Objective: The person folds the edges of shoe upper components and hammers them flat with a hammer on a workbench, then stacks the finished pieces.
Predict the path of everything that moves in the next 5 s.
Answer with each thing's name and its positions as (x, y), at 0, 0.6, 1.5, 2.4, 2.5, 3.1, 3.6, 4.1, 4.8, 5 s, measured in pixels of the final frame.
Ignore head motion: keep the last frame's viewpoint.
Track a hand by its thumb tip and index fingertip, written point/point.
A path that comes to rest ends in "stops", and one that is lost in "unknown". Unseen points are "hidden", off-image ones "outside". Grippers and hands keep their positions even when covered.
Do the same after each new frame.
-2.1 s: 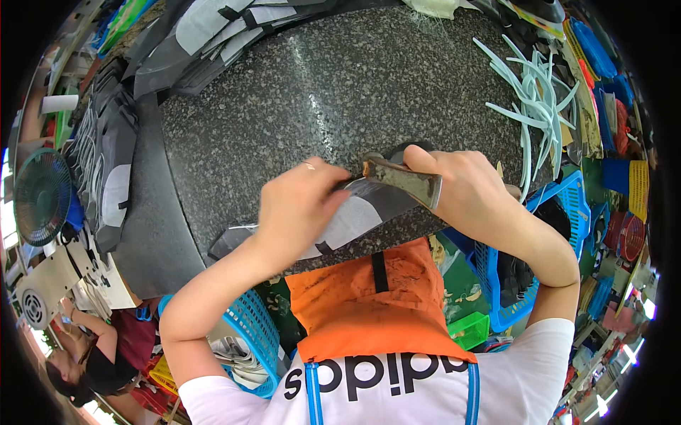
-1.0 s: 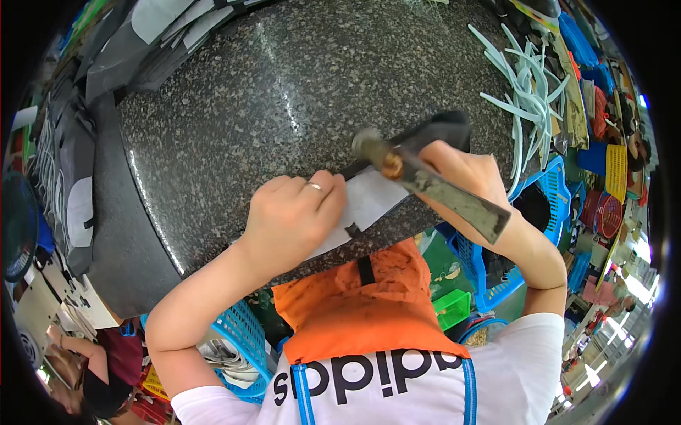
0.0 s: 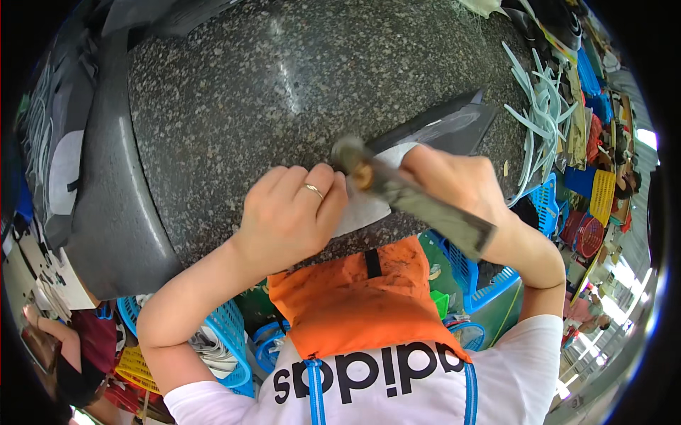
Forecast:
hammer with wooden handle: (399, 191) (349, 208) (302, 214) (487, 68) (479, 64) (328, 194) (444, 169) (431, 170) (445, 145) (453, 155)
gray shoe upper with white patch: (367, 197) (353, 201) (359, 182) hidden hidden hidden hidden hidden hidden hidden
gray shoe upper with white patch: (66, 170) (66, 170) (66, 170) (66, 170) (62, 184) (261, 282) (328, 215) (335, 214) (370, 190) (375, 194)
left hand: (322, 195)/(328, 181) (276, 223)/(277, 213) (269, 250)/(258, 231) unknown
right hand: (398, 194)/(416, 178) (357, 212)/(372, 195) (313, 221)/(338, 198) (472, 76)/(471, 64) (463, 76)/(464, 63) (334, 225)/(332, 185) (453, 193)/(461, 174) (439, 179)/(456, 165) (453, 159)/(467, 149) (456, 162)/(472, 155)

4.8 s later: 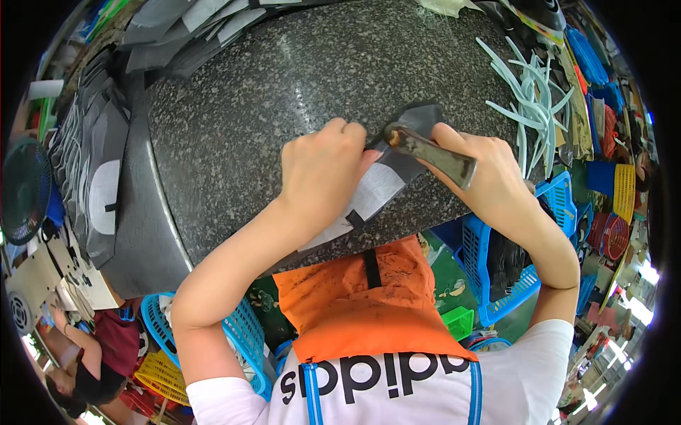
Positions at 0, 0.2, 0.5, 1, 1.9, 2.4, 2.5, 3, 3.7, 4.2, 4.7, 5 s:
hammer with wooden handle: (424, 151) (432, 159) (412, 171) (425, 156) (371, 196) (331, 219) (314, 245) (299, 257) (304, 200) (463, 81) (304, 142) (191, 202)
gray shoe upper with white patch: (353, 200) (359, 203) (359, 203) (365, 185) (338, 213) (328, 223) (331, 211) (320, 213) (326, 214) (272, 46) stops
gray shoe upper with white patch: (104, 195) (104, 195) (104, 195) (104, 195) (104, 195) (104, 195) (104, 195) (104, 195) (104, 195) (104, 195) (149, 239) (180, 277)
fanned stack of gray shoe uppers: (75, 154) (75, 154) (75, 154) (75, 154) (75, 154) (75, 154) (75, 154) (75, 154) (75, 154) (75, 154) (101, 199) (100, 196)
left hand: (369, 157)/(347, 154) (354, 178)/(352, 166) (336, 184)/(349, 170) (355, 162)/(361, 151) (305, 209)/(305, 199) (274, 237)/(274, 229) (270, 241)/(269, 234) (258, 255)/(251, 245) (270, 265)/(252, 244) (280, 73)/(257, 25) (162, 204)/(146, 201) (192, 230)/(188, 216)
right hand: (433, 164)/(446, 151) (437, 166)/(452, 157) (426, 171)/(432, 156) (435, 156)/(443, 147) (366, 201)/(389, 189) (339, 226)/(347, 207) (326, 234)/(338, 216) (304, 249)/(317, 234) (302, 204)/(317, 190) (438, 98)/(440, 91) (297, 164)/(295, 144) (218, 222)/(202, 202)

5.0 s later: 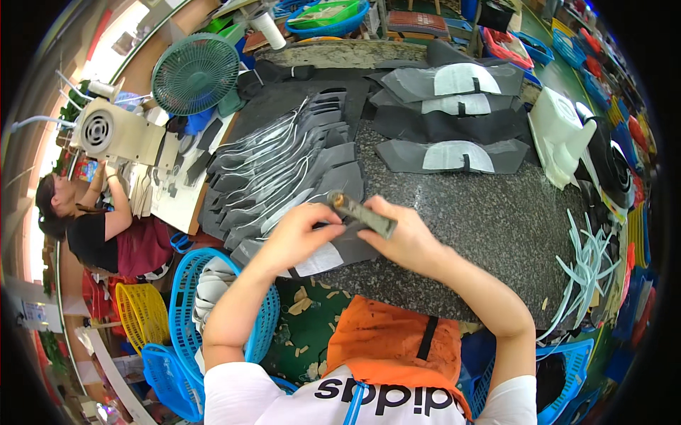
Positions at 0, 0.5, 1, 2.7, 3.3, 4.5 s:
hammer with wooden handle: (360, 214) (494, 277) (511, 292) (510, 273) (497, 273) (418, 299)
gray shoe upper with white patch: (311, 253) (417, 293) (440, 289) (469, 283) (462, 279) (444, 278)
left hand: (334, 232)/(337, 221) (462, 280)/(456, 279) (462, 274)/(472, 270) (457, 268)/(465, 259) (441, 266)/(452, 258) (380, 276)/(388, 270)
right hand: (366, 239)/(369, 219) (481, 295)/(491, 275) (509, 301)/(519, 295) (510, 280)/(516, 275) (492, 281)/(502, 275) (428, 290)/(445, 286)

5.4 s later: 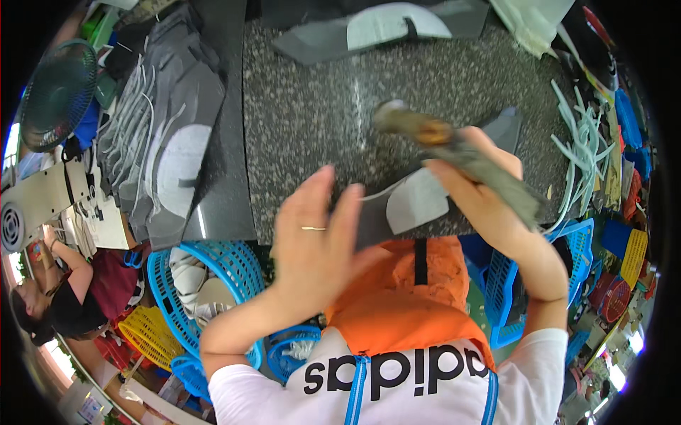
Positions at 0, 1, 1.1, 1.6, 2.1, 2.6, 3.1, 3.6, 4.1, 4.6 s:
hammer with wooden handle: (452, 151) (286, 143) (265, 141) (438, 128) (467, 143) (506, 194) (492, 184) (477, 192) (514, 169) (517, 173)
gray shoe upper with white patch: (420, 197) (386, 20) stops
gray shoe upper with white patch: (182, 168) (211, 209) (225, 227) (344, 236) (382, 240) (423, 201) (425, 203) (425, 217) (461, 193) (470, 196)
left hand: (365, 244)/(359, 187) (239, 177)/(220, 169) (260, 192)/(246, 178) (351, 224)/(368, 201) (396, 194)/(403, 188) (440, 168)/(439, 161) (428, 186)/(441, 172) (414, 198)/(416, 193) (448, 171)/(452, 159) (439, 172)/(448, 159)
right hand: (436, 168)/(440, 157) (284, 147)/(277, 119) (270, 168)/(260, 136) (408, 193)/(418, 164) (438, 205)/(447, 172) (510, 204)/(522, 191) (498, 191)/(510, 181) (480, 191)/(495, 187) (511, 174)/(516, 165) (508, 180)/(515, 173)

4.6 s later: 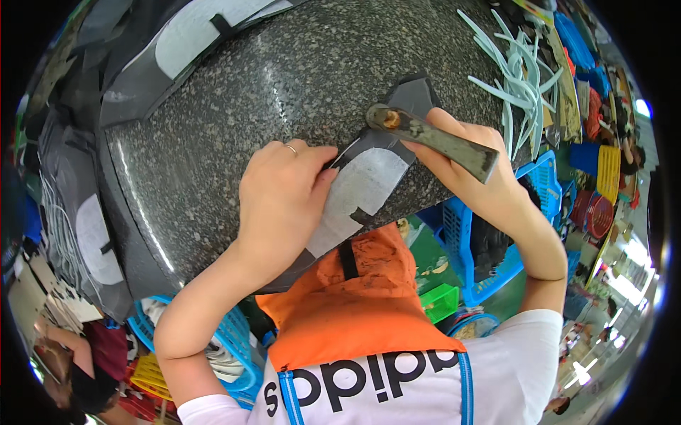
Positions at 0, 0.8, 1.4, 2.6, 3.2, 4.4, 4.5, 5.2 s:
hammer with wooden handle: (428, 137) (409, 161) (389, 168) (310, 252) (277, 238) (225, 145) (190, 185) (138, 248)
gray shoe upper with white patch: (353, 194) (357, 198) (347, 194) (333, 207) (343, 185) (218, 26) stops
gray shoe upper with white patch: (98, 239) (98, 239) (98, 239) (98, 239) (98, 239) (119, 238) (120, 251) (153, 271)
left hand: (320, 168)/(327, 150) (324, 191)/(335, 169) (301, 198)/(312, 181) (263, 249)/(257, 243) (259, 258)/(251, 243) (106, 223)/(83, 219) (106, 228)/(92, 227) (132, 242)/(124, 226)
right hand: (416, 150)/(425, 139) (409, 168)/(415, 152) (380, 179)/(405, 166) (303, 246)/(329, 230) (281, 239)/(306, 220) (245, 168)/(237, 131) (212, 197)/(208, 173) (152, 232)/(143, 227)

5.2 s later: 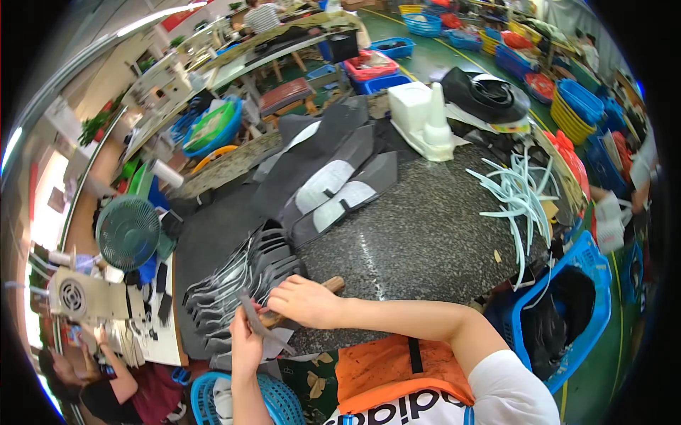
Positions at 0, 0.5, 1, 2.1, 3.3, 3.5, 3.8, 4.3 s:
hammer with wooden handle: (268, 319) (306, 356) (425, 293) (426, 288) (450, 260) (447, 263) (438, 271) (416, 288)
gray shoe upper with white patch: (271, 338) (279, 359) (369, 339) (388, 322) (418, 283) (416, 286) (408, 293) (401, 300)
fanned stack of gray shoe uppers: (236, 287) (208, 284) (202, 283) stops
left hand: (259, 318)/(256, 306) (258, 302)/(253, 292) (404, 295)/(403, 294) (390, 309)/(390, 305) (409, 273)/(415, 263) (401, 281)/(407, 268) (393, 289)/(395, 276) (374, 307)/(375, 297)
right hand: (282, 313)/(278, 307) (327, 346)/(322, 334) (434, 294)/(438, 279) (429, 293)/(440, 281) (456, 265)/(460, 252) (450, 265)/(456, 254) (444, 277)/(447, 266) (417, 290)/(427, 280)

